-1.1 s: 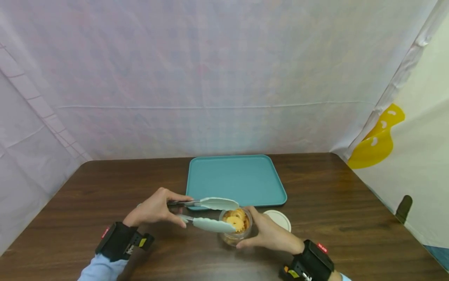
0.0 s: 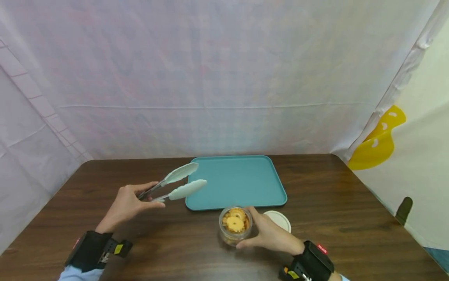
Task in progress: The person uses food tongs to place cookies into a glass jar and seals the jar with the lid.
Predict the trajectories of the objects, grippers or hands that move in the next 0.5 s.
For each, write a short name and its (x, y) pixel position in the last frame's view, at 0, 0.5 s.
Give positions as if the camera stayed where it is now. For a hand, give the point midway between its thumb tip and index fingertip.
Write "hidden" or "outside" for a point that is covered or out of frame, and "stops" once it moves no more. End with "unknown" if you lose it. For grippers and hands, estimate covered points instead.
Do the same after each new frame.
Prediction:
metal tongs with pale green tips: (153, 195) (123, 201)
left hand: (160, 193) (128, 198)

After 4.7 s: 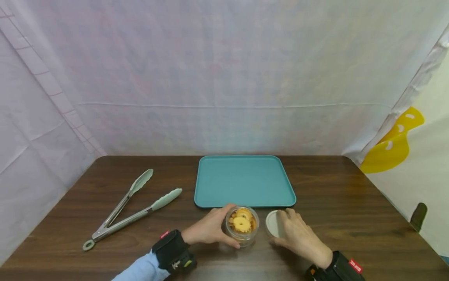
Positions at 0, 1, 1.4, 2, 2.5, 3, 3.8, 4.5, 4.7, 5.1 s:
round white jar lid: (280, 223) (263, 203) (246, 218) stops
right hand: (271, 228) (257, 203) (239, 217) (236, 219) stops

